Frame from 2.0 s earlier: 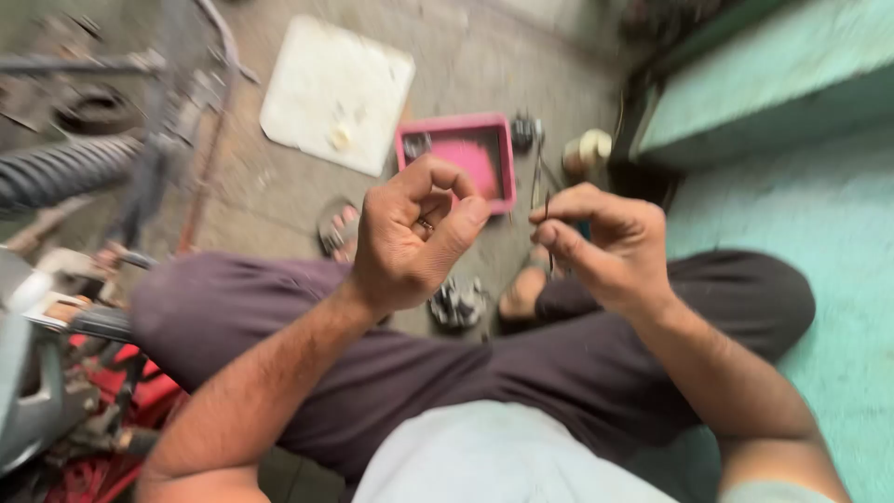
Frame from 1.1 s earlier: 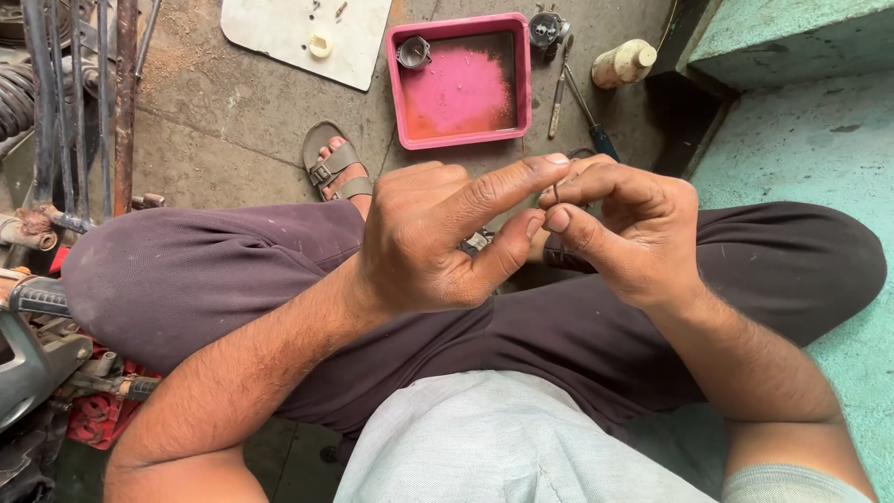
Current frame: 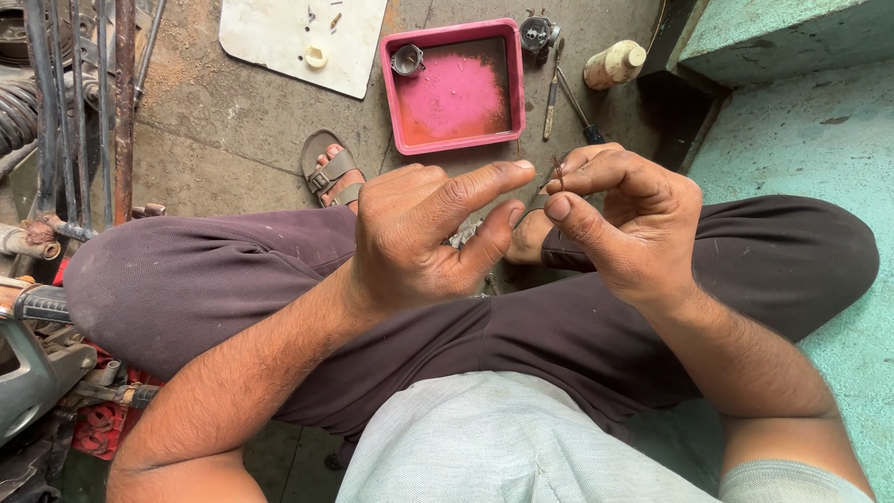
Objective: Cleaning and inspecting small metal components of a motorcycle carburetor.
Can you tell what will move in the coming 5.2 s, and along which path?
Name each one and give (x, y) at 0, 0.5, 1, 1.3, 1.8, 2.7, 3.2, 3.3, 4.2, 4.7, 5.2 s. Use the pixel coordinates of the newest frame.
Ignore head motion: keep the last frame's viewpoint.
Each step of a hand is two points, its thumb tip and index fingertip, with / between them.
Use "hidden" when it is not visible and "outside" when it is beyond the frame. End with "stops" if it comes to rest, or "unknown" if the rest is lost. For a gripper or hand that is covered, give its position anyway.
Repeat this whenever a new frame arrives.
thin copper wire strands with dark insulation: (559, 177) (561, 177) (541, 191) (539, 197) (559, 192) (558, 185) (603, 156) (613, 153) (681, 139) (584, 111) (558, 213)
dirty grey and black rag: (467, 233) hidden hidden hidden hidden hidden (459, 248) (460, 250) (463, 261) (521, 206) (484, 184)
left hand: (518, 206)/(521, 165) (509, 193)/(510, 146) (526, 197)/(528, 180) (523, 201)/(524, 192) (512, 209)/(513, 207) (520, 190)/(514, 187) (451, 237)/(451, 226) (449, 238)/(446, 239) (464, 224)/(462, 225) (504, 253)/(507, 235) (490, 247)/(452, 231)
right hand: (555, 209)/(562, 191) (554, 212)/(561, 199) (537, 225)/(547, 206) (550, 219)/(558, 211) (570, 215)/(568, 200) (571, 203)/(552, 191) (618, 162)/(608, 162) (666, 147)/(660, 147) (715, 102)/(697, 117) (608, 95)/(596, 109) (566, 228)/(556, 215)

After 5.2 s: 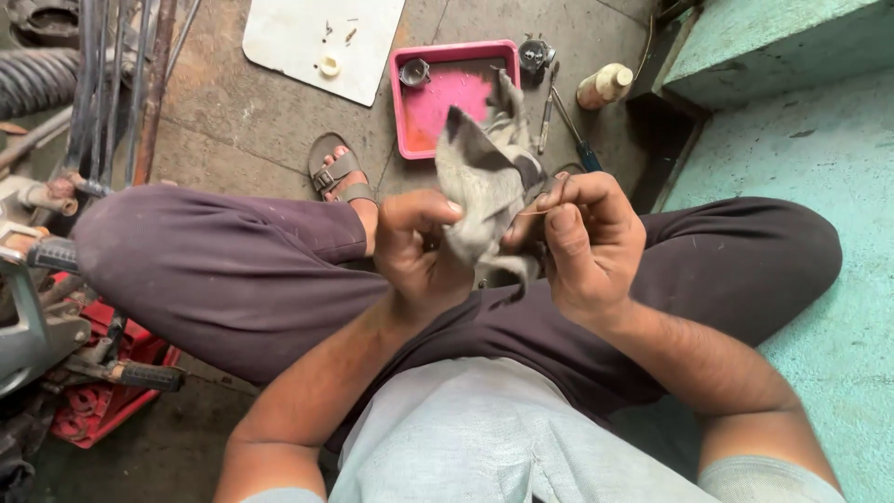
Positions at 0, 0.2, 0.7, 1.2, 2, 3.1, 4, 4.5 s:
thin copper wire strands with dark insulation: (556, 203) (564, 207) (522, 222) (520, 229) hidden (516, 240) (563, 205) (551, 203)
dirty grey and black rag: (489, 182) (459, 209) (501, 216) (490, 215) (499, 210) (482, 219) (472, 181) (472, 181)
left hand: (493, 232)/(459, 215) (440, 229)/(449, 194) (513, 247)/(509, 226) (486, 229)/(495, 211) (510, 250)/(507, 222) (467, 233)/(490, 228) (533, 242)/(536, 194) (537, 222)/(525, 205)
right hand: (563, 215)/(554, 206) (571, 219)/(563, 213) (528, 241)/(524, 225) (530, 232)/(526, 216) (545, 242)/(536, 225) (535, 242)/(523, 227) (575, 220)/(565, 206) (559, 216)/(560, 202)

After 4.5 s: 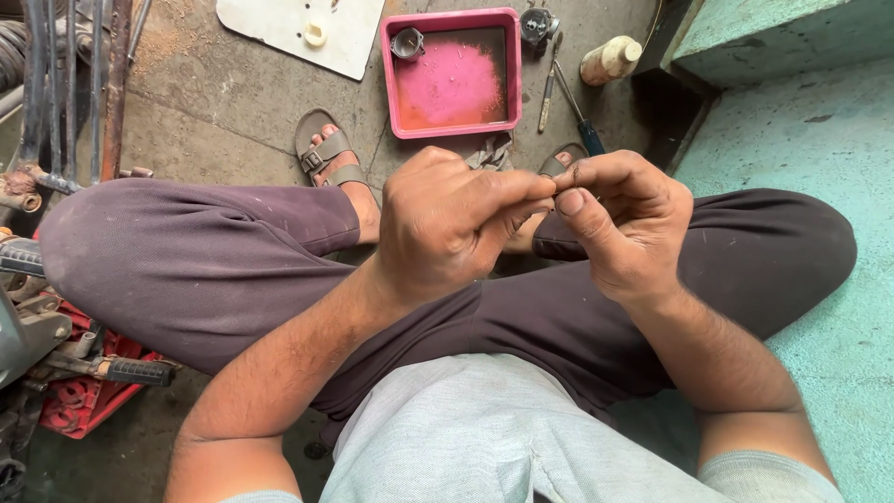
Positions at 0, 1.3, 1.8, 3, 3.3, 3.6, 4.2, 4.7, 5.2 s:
thin copper wire strands with dark insulation: (566, 184) (573, 208) (590, 198) (627, 202) (615, 197) (596, 198) (559, 200) stops
left hand: (552, 205)/(541, 187) (522, 200)/(515, 199) (510, 207)/(501, 187) (462, 202)/(459, 161) (486, 180)/(478, 137) (499, 200)/(514, 170) (481, 193)/(483, 172) (493, 202)/(483, 173) (495, 203)/(484, 178)
right hand: (572, 198)/(574, 183) (546, 215)/(549, 197) (575, 204)/(574, 189) (601, 200)/(601, 187) (592, 196)/(599, 180) (580, 200)/(592, 184) (562, 212)/(574, 197) stops

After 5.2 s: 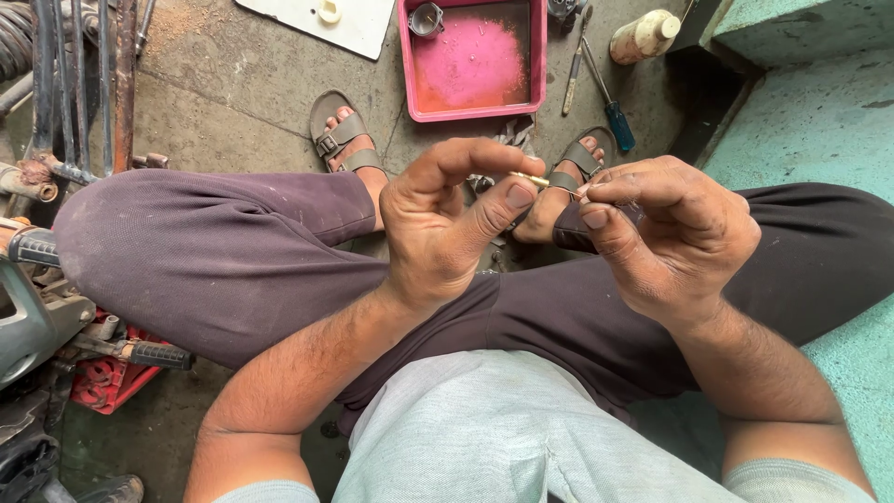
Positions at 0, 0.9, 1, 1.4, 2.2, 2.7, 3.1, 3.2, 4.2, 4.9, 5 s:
thin copper wire strands with dark insulation: (581, 194) (591, 196) (591, 197) (588, 199) (575, 213) (584, 222) (591, 231) stops
small brass carburetor jet: (532, 179) (532, 188) (531, 188) (532, 190) (550, 208) (552, 215) (556, 219) (562, 221) stops
left hand: (520, 199)/(509, 171) (542, 205)/(529, 161) (540, 201)/(525, 155) (543, 201)/(528, 154) (552, 219)/(540, 178) (557, 229)/(543, 185) (559, 233)/(547, 192) (560, 234)/(548, 198) (557, 223)/(558, 210) (570, 245)/(545, 214) (568, 239)/(551, 212)
right hand: (592, 209)/(605, 190) (592, 202)/(612, 185) (592, 202)/(611, 185) (587, 208)/(606, 188) (573, 224)/(588, 203) (581, 238)/(605, 202) (571, 238)/(593, 205) (572, 235)/(595, 205) (585, 229)/(595, 202) (590, 225)/(596, 201) (592, 223)/(598, 199)

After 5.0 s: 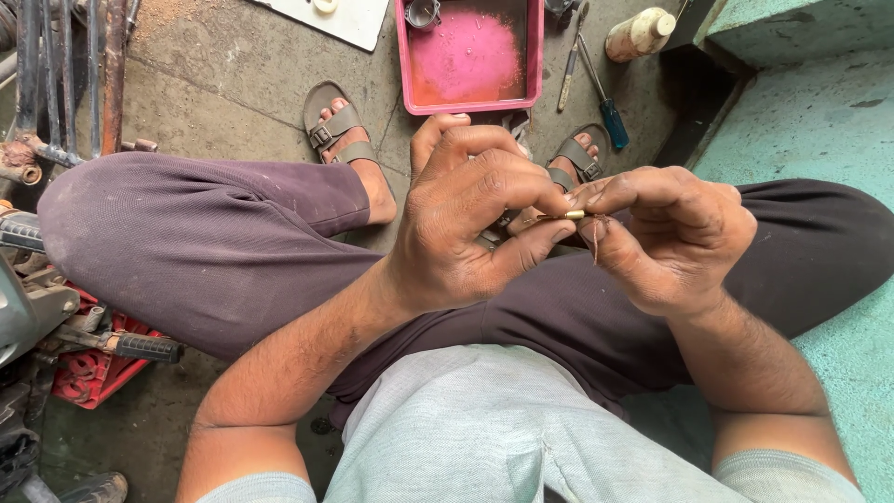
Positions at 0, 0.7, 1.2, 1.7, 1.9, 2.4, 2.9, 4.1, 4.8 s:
small brass carburetor jet: (571, 215) (571, 221) (564, 226) (562, 225) (562, 227) stops

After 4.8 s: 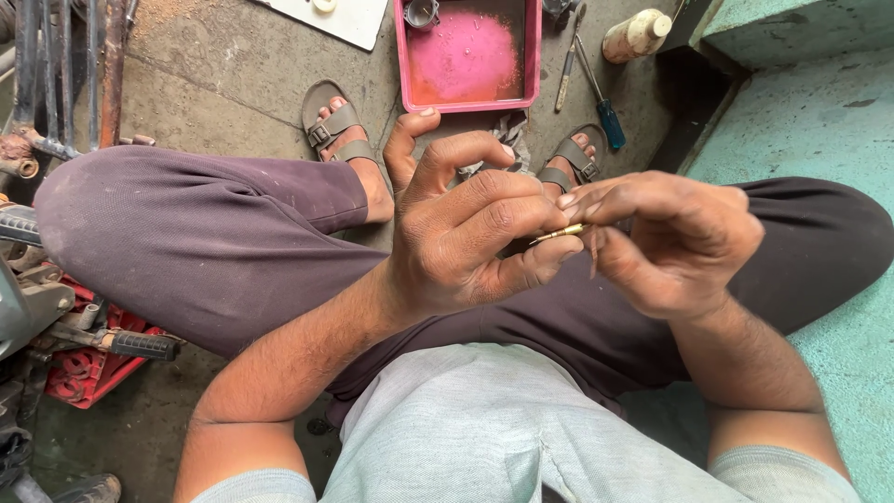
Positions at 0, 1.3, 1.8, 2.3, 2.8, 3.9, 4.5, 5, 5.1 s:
thin copper wire strands with dark insulation: (594, 238) (586, 255) hidden hidden hidden hidden hidden hidden hidden
left hand: (584, 248)/(559, 217) (574, 265)/(573, 237) (579, 218)/(598, 198) unknown
right hand: (594, 221)/(598, 202) (590, 241)/(591, 210) (535, 120)/(538, 117) (533, 92)/(531, 70) (532, 69)/(533, 63) (459, 160)/(463, 149) (457, 162)/(457, 150) stops

